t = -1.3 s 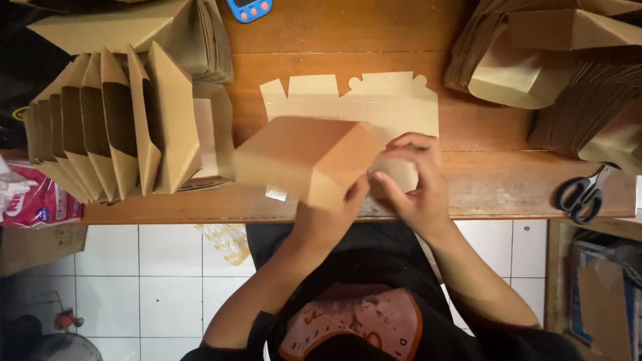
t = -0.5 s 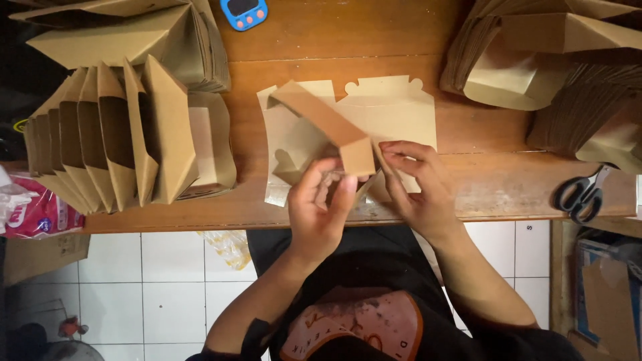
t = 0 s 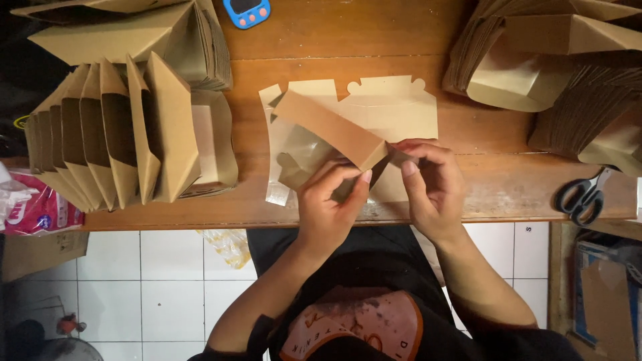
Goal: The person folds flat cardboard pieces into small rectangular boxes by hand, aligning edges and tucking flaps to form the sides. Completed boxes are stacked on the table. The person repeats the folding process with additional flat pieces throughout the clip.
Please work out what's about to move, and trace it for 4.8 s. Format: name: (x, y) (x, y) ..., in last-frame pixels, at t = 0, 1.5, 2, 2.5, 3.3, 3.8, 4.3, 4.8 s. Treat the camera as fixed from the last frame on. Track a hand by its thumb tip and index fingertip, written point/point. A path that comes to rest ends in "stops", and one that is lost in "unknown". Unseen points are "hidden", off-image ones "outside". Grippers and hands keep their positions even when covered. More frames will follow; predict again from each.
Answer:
brown cardboard box with hinged lid: (336, 152) (328, 166) (321, 167) (322, 168) (340, 142) (386, 154) (372, 164) (378, 163)
left hand: (368, 173)/(368, 177) (374, 178)/(367, 171) (369, 175)/(364, 168) (372, 177)/(370, 171) (376, 173)/(364, 147) (347, 165)/(312, 126) (319, 149)/(314, 131) (349, 157)/(341, 147)
right hand: (409, 163)/(407, 152) (382, 170)/(383, 165) (375, 170)/(378, 166) (379, 178)/(384, 169) (390, 164)/(398, 165) (460, 126)/(467, 132) (430, 120)/(443, 126) (389, 147)/(386, 148)

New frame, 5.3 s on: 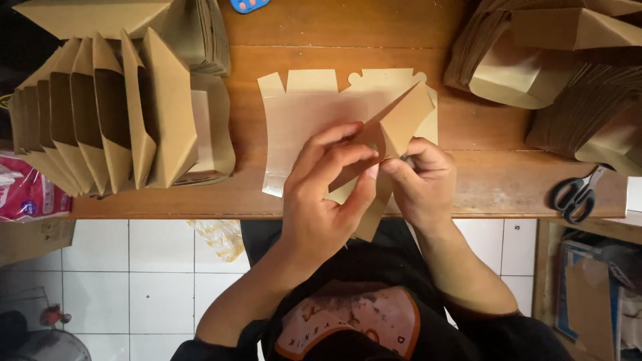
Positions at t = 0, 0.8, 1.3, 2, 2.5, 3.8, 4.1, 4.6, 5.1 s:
brown cardboard box with hinged lid: (381, 155) (375, 149) (372, 151) (367, 173) (359, 170) (356, 173) (359, 179) (356, 181) (353, 184)
left hand: (369, 164)/(372, 153) (368, 153)/(369, 148) (359, 159)/(355, 149) (356, 153)/(358, 128) (331, 151)/(332, 122) (353, 172)/(343, 168) (374, 174)/(366, 179) (375, 178)/(375, 183) (371, 180)/(373, 190)
right hand: (385, 163)/(393, 157) (379, 158)/(380, 152) (375, 158)/(379, 155) (361, 155)/(362, 152) (342, 144)/(357, 137) (394, 186)/(426, 168) (397, 175)/(400, 163) (404, 191)/(402, 178) (399, 204)/(393, 194)

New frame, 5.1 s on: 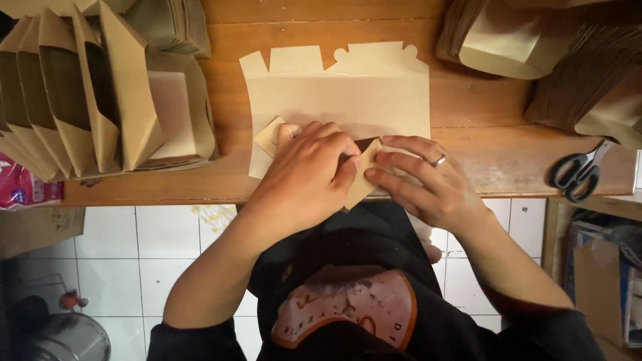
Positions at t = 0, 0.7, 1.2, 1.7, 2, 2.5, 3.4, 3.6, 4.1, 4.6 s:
brown cardboard box with hinged lid: (331, 162) (348, 133) (353, 105) (348, 102) (343, 103) (333, 97) (361, 163) stops
left hand: (349, 158)/(354, 168) (366, 144)/(366, 110) (367, 141)/(359, 118) (365, 148)/(357, 120) (367, 151)/(357, 126) (355, 144)/(353, 130) (327, 150)/(317, 110) (330, 152)/(327, 113) (333, 155)/(329, 116) (330, 148)/(329, 101)
right hand: (378, 182)/(371, 172) (384, 156)/(376, 132) (382, 154)/(392, 149) (382, 146)/(392, 146) (377, 141)/(392, 141) (365, 157)/(362, 148) (394, 133)/(388, 108) (390, 139)/(379, 113) (379, 133)/(377, 103) (366, 127)/(360, 93)

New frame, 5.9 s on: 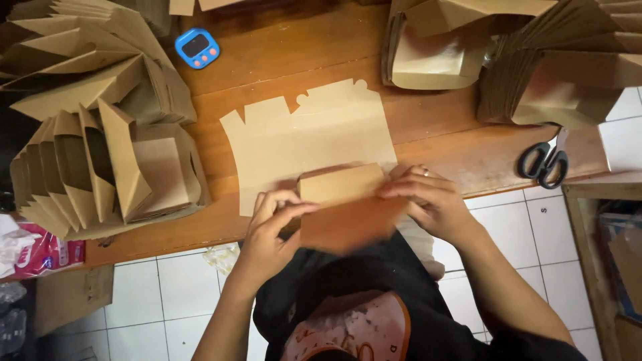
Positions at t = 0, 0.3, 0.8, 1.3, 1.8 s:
brown cardboard box with hinged lid: (349, 206) (361, 180) (480, 67) (441, 45) (437, 51)
left hand: (310, 224)/(315, 209) (325, 187)/(313, 195) (418, 80)/(414, 36) (389, 52)/(392, 12) (399, 60)/(393, 18)
right hand: (387, 197)/(382, 195) (396, 168)/(401, 159) (494, 88)/(565, 54) (472, 83)/(502, 28) (450, 70)/(475, 45)

